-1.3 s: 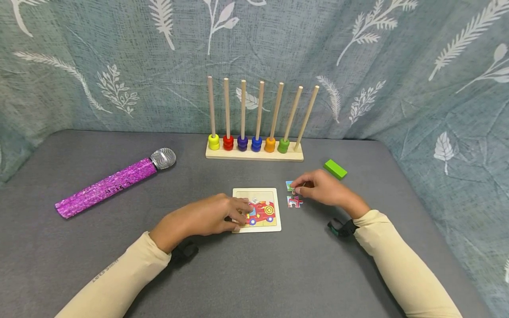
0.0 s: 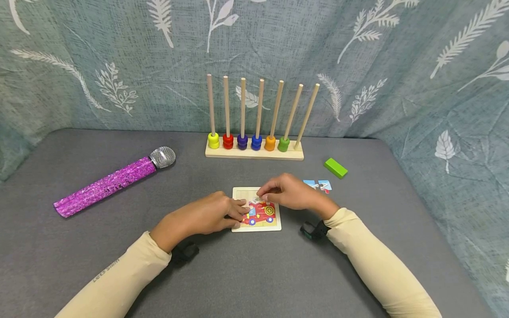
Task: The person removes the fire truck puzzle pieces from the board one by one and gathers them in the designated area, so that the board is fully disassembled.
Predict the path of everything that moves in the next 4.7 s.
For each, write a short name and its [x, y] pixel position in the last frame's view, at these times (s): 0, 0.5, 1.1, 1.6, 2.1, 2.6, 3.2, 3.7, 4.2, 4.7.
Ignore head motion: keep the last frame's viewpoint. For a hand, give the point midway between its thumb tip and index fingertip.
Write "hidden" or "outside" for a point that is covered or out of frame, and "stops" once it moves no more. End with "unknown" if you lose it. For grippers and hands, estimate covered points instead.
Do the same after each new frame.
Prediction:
red and blue puzzle piece with truck cab: [255, 208] [255, 208] [255, 208] [255, 206] [259, 198] [275, 190] [293, 193] [302, 194] [312, 198] [312, 202]
right hand: [251, 195] [248, 196] [248, 197] [245, 197] [250, 187] [266, 180] [284, 184] [292, 186] [301, 189] [300, 193]

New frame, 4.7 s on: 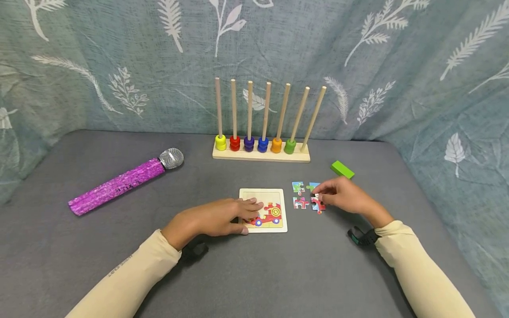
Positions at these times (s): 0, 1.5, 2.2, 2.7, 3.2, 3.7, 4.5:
right hand: [306, 195] [286, 191] [269, 192] [263, 194] [261, 196] [262, 196] [262, 202]

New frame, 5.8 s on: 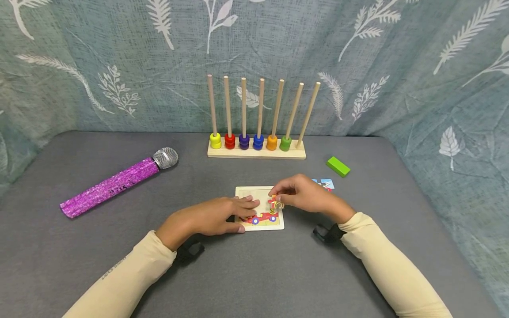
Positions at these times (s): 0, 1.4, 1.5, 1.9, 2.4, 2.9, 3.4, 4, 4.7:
red puzzle piece with yellow hose reel: [275, 204] [314, 200] [317, 200] [326, 200] [328, 203] stops
right hand: [264, 196] [298, 193] [301, 193] [310, 191] [312, 196] [315, 194] [323, 188] [306, 185] [277, 193]

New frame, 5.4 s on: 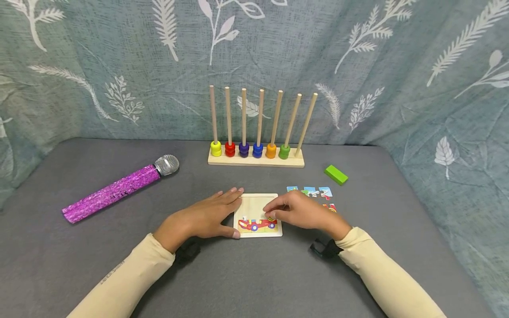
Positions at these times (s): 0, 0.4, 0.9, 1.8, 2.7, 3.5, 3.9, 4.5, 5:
yellow puzzle piece with red truck bumper: [244, 225] [244, 225] [244, 225] [244, 225] [244, 224] [245, 223] [250, 219] [263, 211] [275, 209]
right hand: [257, 211] [245, 212] [238, 212] [237, 214] [234, 216] [236, 216] [239, 213] [251, 203] [264, 202]

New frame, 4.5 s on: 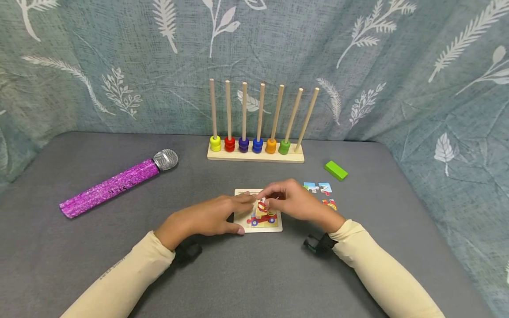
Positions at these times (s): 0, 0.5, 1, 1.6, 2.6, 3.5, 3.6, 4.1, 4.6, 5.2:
yellow puzzle piece with red truck bumper: [263, 207] [275, 205] [287, 207] [294, 214] [299, 218] stops
right hand: [251, 199] [264, 198] [275, 199] [282, 206] [286, 211] [282, 206] [279, 206] [268, 207] [259, 211] [255, 212]

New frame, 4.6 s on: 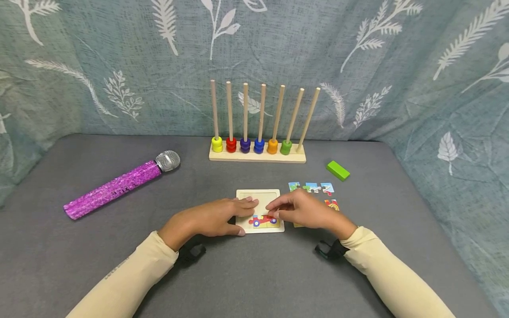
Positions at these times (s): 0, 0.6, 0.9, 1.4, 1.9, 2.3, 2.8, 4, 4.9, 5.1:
puzzle piece with blue front wheel: [258, 223] [258, 223] [258, 223] [258, 222] [258, 221] [258, 222] [259, 220] [294, 210] [307, 214] [312, 215]
right hand: [260, 212] [257, 213] [256, 213] [255, 211] [252, 213] [252, 217] [252, 214] [284, 205] [297, 207] [300, 209]

